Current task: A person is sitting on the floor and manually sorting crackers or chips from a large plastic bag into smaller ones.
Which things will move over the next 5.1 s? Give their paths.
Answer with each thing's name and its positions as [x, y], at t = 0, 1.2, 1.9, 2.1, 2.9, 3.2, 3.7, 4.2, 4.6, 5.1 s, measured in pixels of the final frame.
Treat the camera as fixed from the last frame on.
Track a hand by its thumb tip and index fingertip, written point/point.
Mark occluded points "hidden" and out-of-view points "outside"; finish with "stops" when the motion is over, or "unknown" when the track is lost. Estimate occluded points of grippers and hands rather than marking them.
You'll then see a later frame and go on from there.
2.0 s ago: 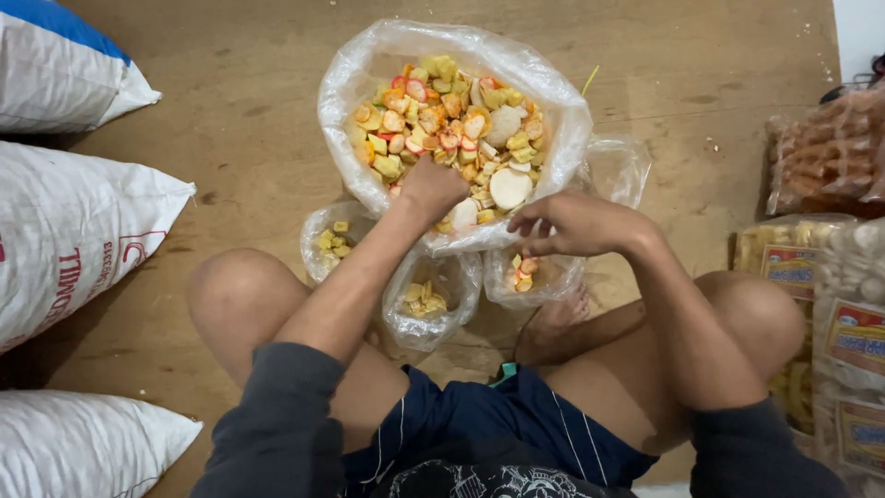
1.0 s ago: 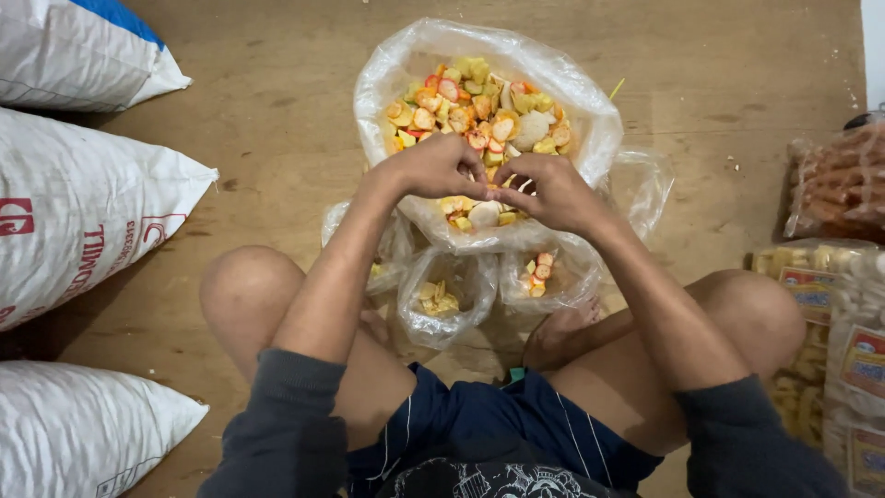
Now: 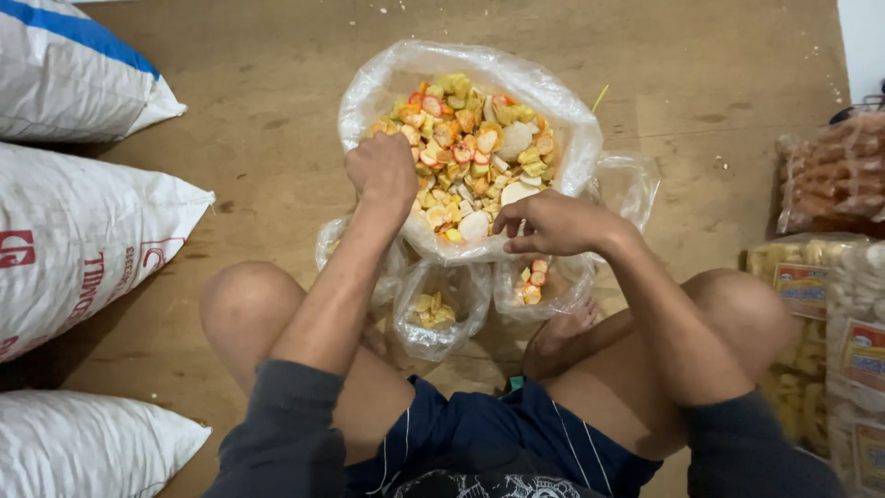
round yellow-orange cracker: hidden hidden hidden hidden [513, 215] [553, 268] hidden hidden hidden hidden
red-edged white cracker: hidden hidden hidden hidden hidden hidden hidden [497, 198] [516, 212] hidden
left hand: [393, 163]/[395, 166] [421, 182]/[422, 177] [471, 203]/[477, 195] [475, 208]/[479, 204] [491, 209]/[498, 193] [462, 196]/[457, 190] [461, 192]/[458, 195] [492, 209]/[486, 204] [509, 213]/[505, 208] [454, 203]/[451, 198]
right hand: [509, 251]/[500, 236] [502, 242]/[497, 228] [507, 207]/[507, 197] [512, 205]/[512, 196] [527, 216]/[528, 208] [562, 258]/[559, 247] [536, 237]/[530, 227] [527, 214]/[517, 192] [526, 218]/[523, 209] [545, 255]/[533, 238]

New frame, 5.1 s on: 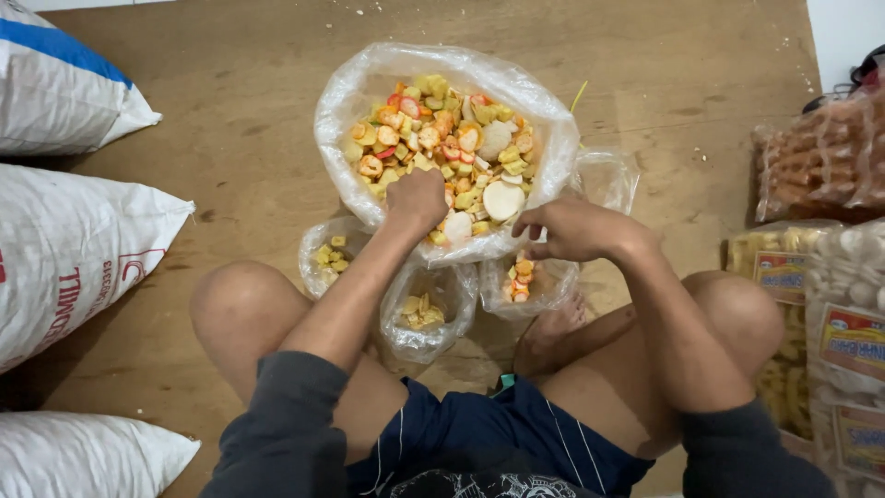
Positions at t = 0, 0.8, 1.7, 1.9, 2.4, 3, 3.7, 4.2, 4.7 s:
left hand: [437, 206]/[434, 202] [458, 201]/[455, 201] [459, 195]/[448, 193] [492, 214]/[485, 217] [425, 154]/[415, 146] [430, 160]/[418, 139] [495, 192]/[480, 190] [435, 189]/[428, 176] [429, 184]/[435, 186]
right hand: [529, 255]/[516, 239] [512, 219]/[513, 213] [506, 219]/[499, 197] [502, 219]/[504, 204] [534, 259]/[521, 244] [524, 257]/[509, 242] [533, 245]/[529, 236] [532, 256]/[518, 240] [477, 223]/[477, 212]

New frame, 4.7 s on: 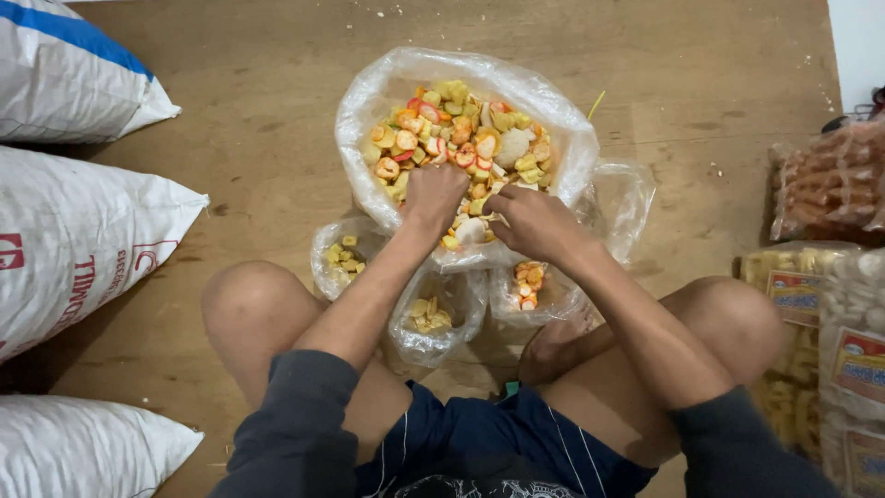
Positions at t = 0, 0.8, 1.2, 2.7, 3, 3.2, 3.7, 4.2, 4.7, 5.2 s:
orange cracker fragment: hidden hidden hidden [549, 194] [587, 194] [626, 196] hidden hidden hidden hidden
left hand: [445, 187]/[450, 190] [486, 215]/[479, 212] [439, 192]/[440, 190] [548, 203]/[541, 189] [518, 180]/[507, 181] [486, 185]/[473, 185] [470, 208]/[457, 192] [472, 224]/[462, 221] [357, 254]/[349, 251] [359, 243]/[341, 238]
right hand: [492, 229]/[492, 218] [500, 209]/[500, 204] [536, 247]/[542, 243] [543, 199]/[544, 185] [592, 206]/[594, 191] [626, 206]/[631, 193] [595, 188]/[599, 176] [472, 229]/[462, 203] [456, 209]/[444, 187] [460, 232]/[442, 212]

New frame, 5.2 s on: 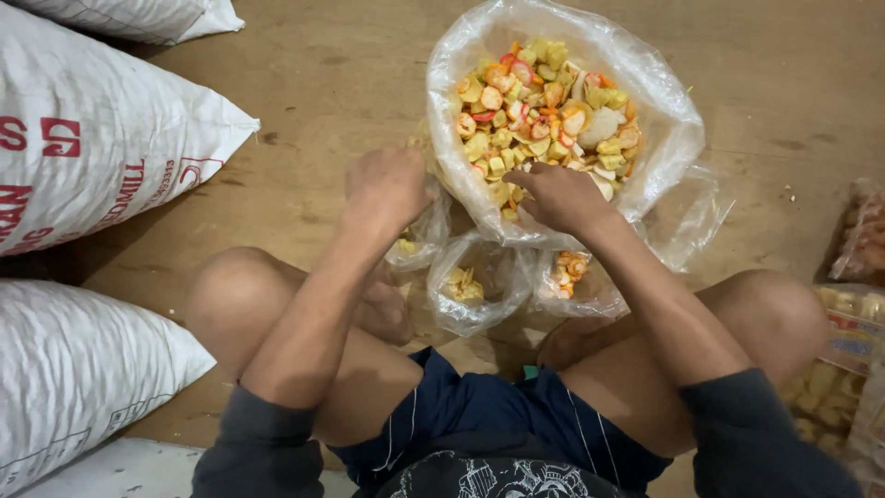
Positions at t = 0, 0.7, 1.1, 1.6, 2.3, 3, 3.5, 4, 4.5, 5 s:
pale yellow cracker: hidden hidden hidden hidden hidden [524, 169] [444, 200] hidden hidden hidden
left hand: [432, 198]/[413, 189] [489, 186]/[483, 175] [527, 205]/[520, 196] [430, 221]/[416, 208] [464, 179]/[444, 168] [510, 192]/[515, 157] [436, 214]/[425, 193] [462, 197]/[446, 177] [494, 182]/[494, 166] [508, 179]/[508, 166]
right hand: [527, 207]/[511, 182] [526, 186]/[523, 172] [525, 196]/[519, 179] [545, 176]/[539, 146] [553, 192]/[543, 178] [532, 176]/[540, 155] [559, 140]/[563, 126] [575, 132]/[579, 119] [622, 135]/[623, 110] [593, 161]/[591, 148]

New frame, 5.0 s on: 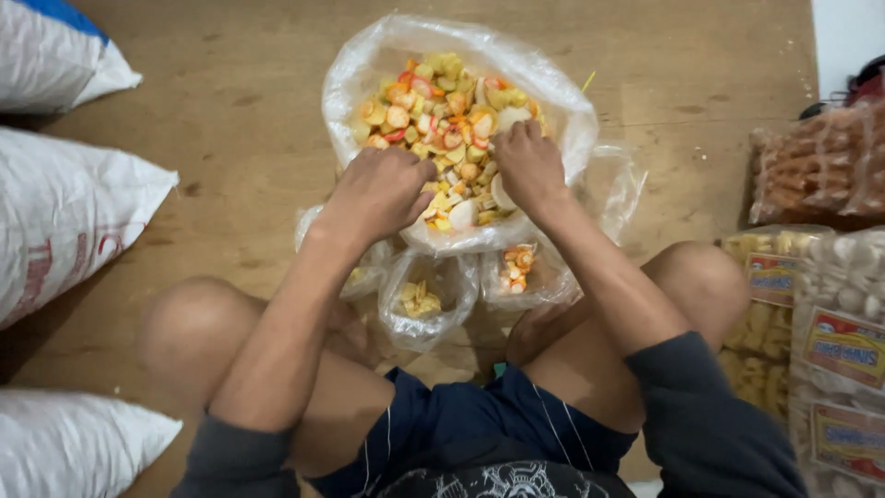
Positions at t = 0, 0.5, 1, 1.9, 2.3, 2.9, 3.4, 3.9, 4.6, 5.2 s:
left hand: [426, 195]/[424, 182] [413, 179]/[394, 176] [408, 193]/[402, 184] [405, 194]/[398, 186] [405, 190]/[395, 184] [438, 160]/[432, 151] [456, 152]/[450, 138] [455, 157]/[444, 149] [535, 184]/[522, 186] [508, 163]/[504, 162]
right hand: [511, 160]/[508, 148] [524, 170]/[504, 150] [512, 187]/[502, 178] [471, 181]/[478, 167] [479, 171]/[482, 169] [539, 247]/[541, 248] [553, 254]/[545, 245] [542, 249]/[536, 241] [517, 185]/[515, 155] [566, 265]/[538, 255]

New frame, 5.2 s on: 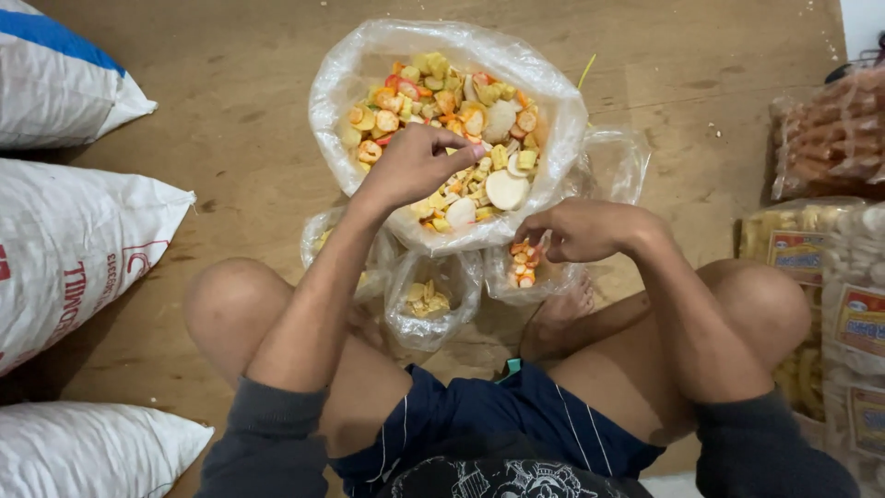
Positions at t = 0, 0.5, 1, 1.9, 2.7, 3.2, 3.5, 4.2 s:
left hand: [482, 155]/[481, 154] [440, 168]/[433, 153] [424, 189]/[423, 172] [412, 190]/[411, 176] [418, 191]/[421, 160] [437, 180]/[438, 145] [444, 188]/[448, 148] [447, 200]/[448, 198]
right hand: [554, 253]/[527, 245] [517, 217]/[506, 206] [494, 164]/[471, 135] [480, 159]/[481, 144] [458, 175]/[452, 159] [449, 175]/[446, 157] [470, 164]/[468, 123] [543, 256]/[532, 244]

